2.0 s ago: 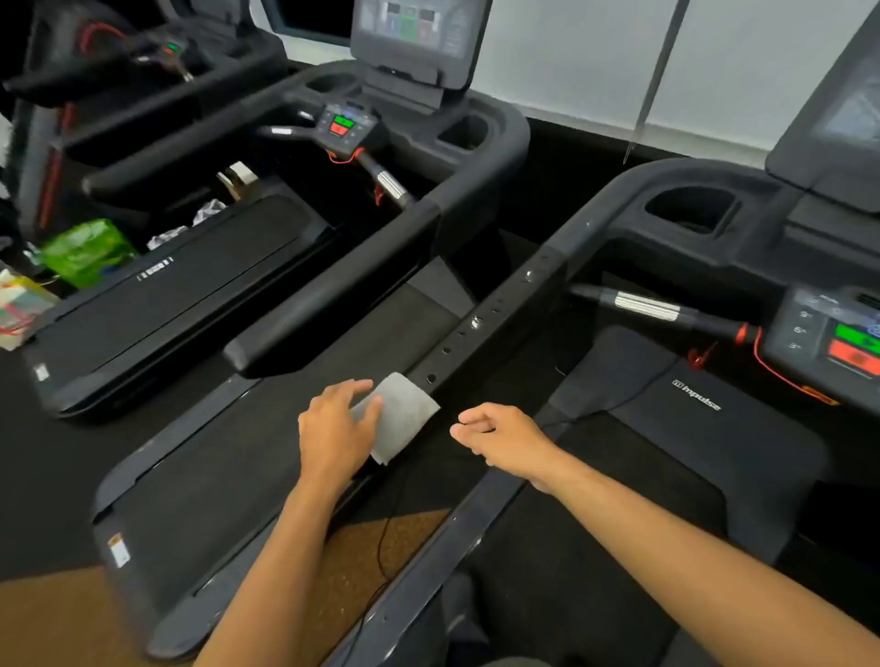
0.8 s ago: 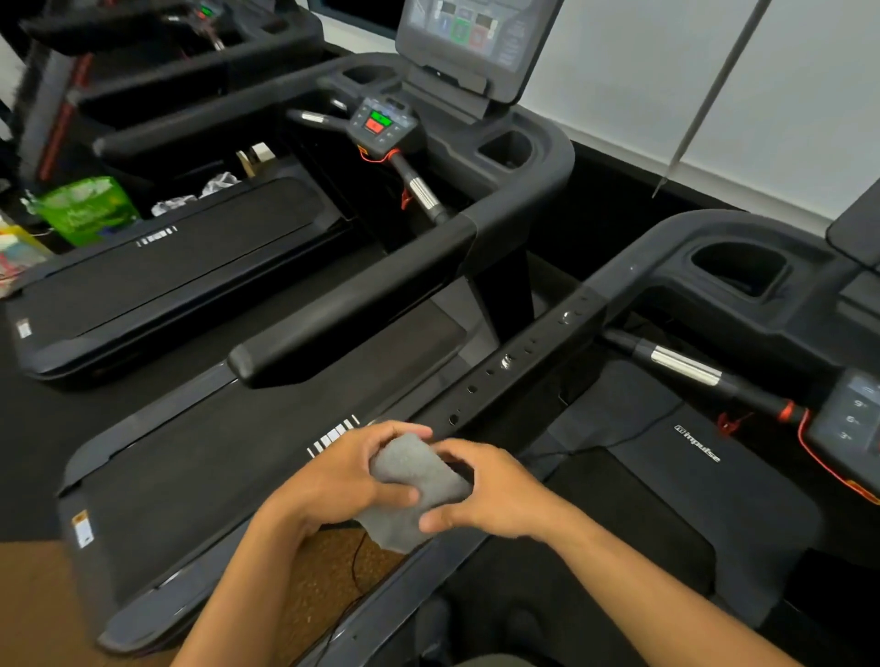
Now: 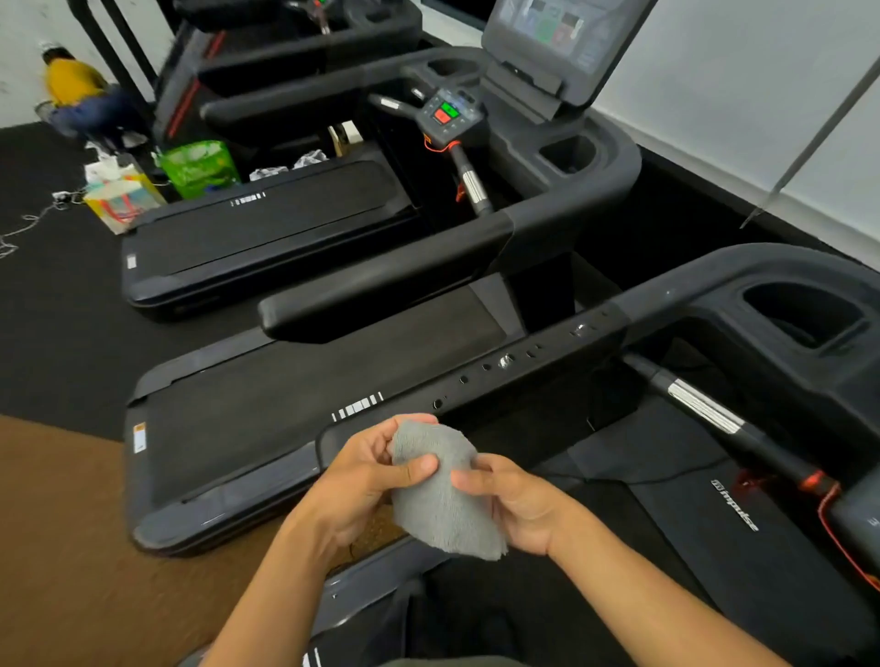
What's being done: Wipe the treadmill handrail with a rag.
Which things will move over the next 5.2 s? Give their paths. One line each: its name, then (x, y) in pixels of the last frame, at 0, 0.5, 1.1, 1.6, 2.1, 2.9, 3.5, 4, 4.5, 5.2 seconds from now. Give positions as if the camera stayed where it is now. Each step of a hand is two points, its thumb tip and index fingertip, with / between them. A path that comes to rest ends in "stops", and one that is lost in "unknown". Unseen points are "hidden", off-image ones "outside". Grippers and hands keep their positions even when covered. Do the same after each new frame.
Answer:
gray cleaning rag: (443, 495) (455, 444) (459, 345) (423, 395) (432, 389) (528, 341) (512, 352) (515, 345) (499, 353) (478, 379)
left hand: (440, 466)/(437, 429) (438, 414)/(443, 391) (413, 412)/(394, 372) (365, 366)/(386, 381) (386, 374)/(383, 409) (404, 380)/(398, 416) (405, 374)/(402, 408) (421, 369)/(406, 402) (423, 377)/(405, 410) (425, 383)/(406, 419)
right hand: (436, 487)/(415, 468) (434, 432)/(426, 406) (447, 355)/(444, 323) (393, 417)/(396, 377) (425, 401)/(417, 373) (518, 345)/(512, 333) (511, 367)/(494, 343) (500, 358)/(494, 341) (500, 366)/(488, 342) (468, 394)/(458, 369)

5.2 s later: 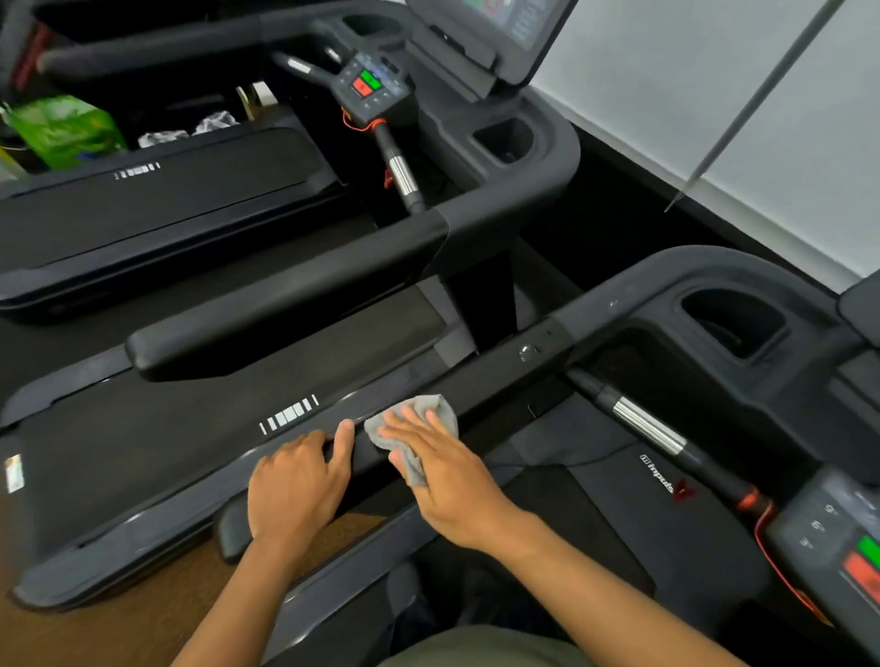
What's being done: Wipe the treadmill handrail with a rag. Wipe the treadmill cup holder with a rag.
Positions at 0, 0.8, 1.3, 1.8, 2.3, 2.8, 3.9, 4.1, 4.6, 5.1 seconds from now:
gray cleaning rag: (411, 429) (576, 319) (517, 352) (578, 309) (513, 365) (530, 349) (564, 339) (678, 285) (705, 249) (589, 317)
left hand: (349, 432)/(330, 477) (467, 369)/(438, 379) (452, 366)/(429, 388) (449, 364)/(433, 391) (433, 366)/(427, 408) (431, 369)/(429, 409) (483, 318)/(495, 337) (544, 293)/(546, 311) (578, 279)/(567, 305) (575, 265)/(570, 293)
right hand: (400, 451)/(387, 417) (553, 328)/(551, 308) (495, 379)/(481, 347) (560, 317)/(545, 305) (502, 390)/(495, 356) (503, 365)/(506, 335) (580, 326)/(549, 337) (714, 256)/(671, 285) (688, 255)/(693, 243) (573, 337)/(576, 300)

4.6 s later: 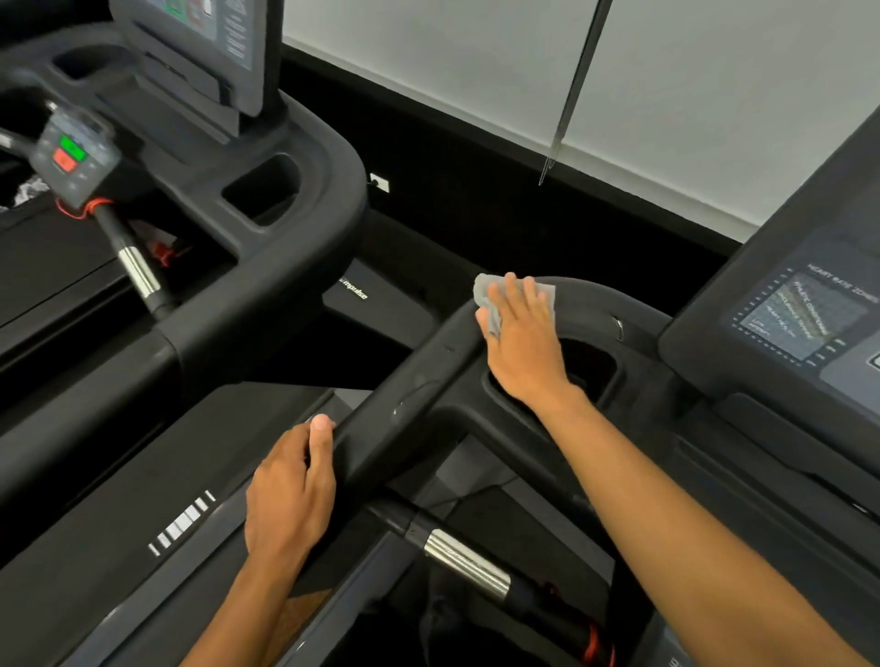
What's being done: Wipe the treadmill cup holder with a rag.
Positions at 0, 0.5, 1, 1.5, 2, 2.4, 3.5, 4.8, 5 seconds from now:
gray cleaning rag: (509, 297) (363, 446) (477, 311) (353, 454) (544, 309) (625, 353) (530, 292) (513, 332) (478, 395)
left hand: (315, 419)/(337, 432) (287, 418)/(327, 424) (284, 420)/(317, 417) (273, 422)/(298, 406) (313, 419)/(327, 415) (324, 412)/(340, 419) (330, 409)/(343, 415) (349, 421)/(341, 427) (358, 426)/(340, 424)
right hand: (487, 313)/(499, 288) (344, 483)/(341, 428) (466, 331)/(466, 298) (335, 500)/(323, 444) (536, 343)/(553, 292) (599, 369)/(643, 341) (504, 303)/(519, 271) (494, 358)/(512, 316) (451, 427)/(462, 378)

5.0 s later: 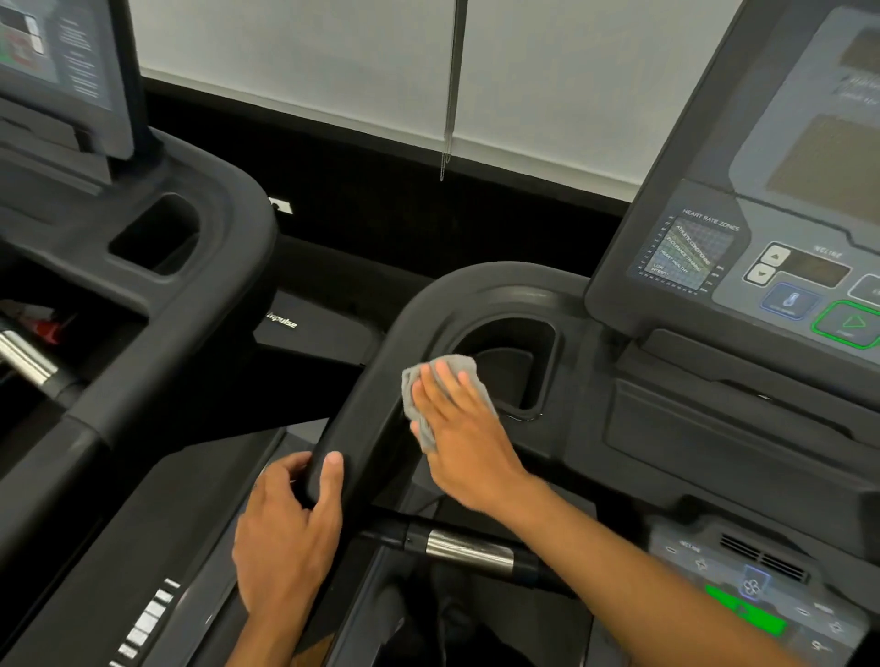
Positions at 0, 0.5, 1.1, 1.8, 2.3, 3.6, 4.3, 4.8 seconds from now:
gray cleaning rag: (440, 391) (446, 401) (553, 412) (564, 399) (535, 320) (468, 358) (492, 333) hidden
left hand: (332, 454)/(311, 458) (339, 472)/(311, 460) (410, 490)/(367, 447) (489, 453)/(451, 416) (458, 412)/(433, 388) (410, 380)/(423, 374) (405, 362)/(423, 359) (408, 367)/(429, 365)
right hand: (422, 428)/(420, 379) (425, 433)/(426, 383) (546, 448)/(549, 395) (552, 440)/(554, 395) (543, 324)/(543, 320) (469, 333)/(464, 341) (512, 366)/(494, 345) (506, 379)/(508, 378)

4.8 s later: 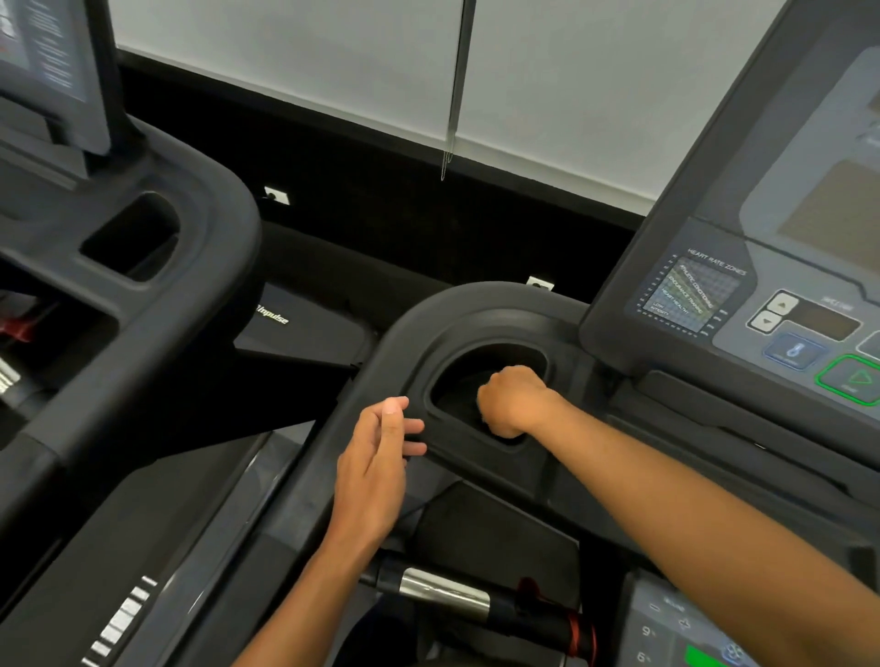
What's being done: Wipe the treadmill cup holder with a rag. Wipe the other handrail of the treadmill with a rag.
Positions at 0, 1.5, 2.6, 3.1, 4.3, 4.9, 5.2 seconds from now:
gray cleaning rag: hidden (477, 429) outside outside outside outside outside
left hand: (387, 402)/(411, 399) (454, 381)/(460, 380) outside outside outside outside outside
right hand: (494, 407)/(496, 404) (475, 492)/(455, 442) outside outside outside outside outside

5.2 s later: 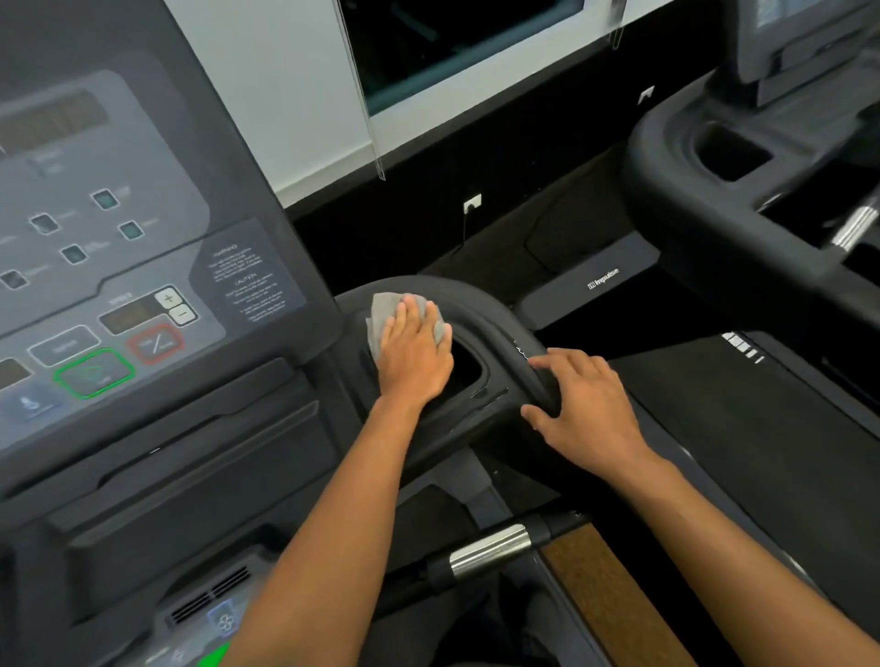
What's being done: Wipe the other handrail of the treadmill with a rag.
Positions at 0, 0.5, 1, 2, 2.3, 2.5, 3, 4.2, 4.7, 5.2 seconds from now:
gray cleaning rag: (399, 320) (368, 331) (474, 299) (544, 365) (525, 322) (544, 341) (618, 434) (764, 616) (758, 573) (710, 543)
left hand: (438, 324)/(422, 298) (391, 336)/(361, 315) (518, 314)/(507, 278) (589, 410)/(595, 366) (553, 345)/(545, 337) (569, 354)/(564, 372) (627, 475)/(643, 441) outside/(811, 628) (790, 644)/(770, 585) (699, 574)/(709, 530)
right hand: (523, 411)/(535, 361) (518, 398)/(539, 347) (540, 395)/(576, 353) (565, 434)/(614, 365) (653, 513)/(718, 422) (702, 590)/(766, 480) (732, 663)/(779, 557) outside outside outside

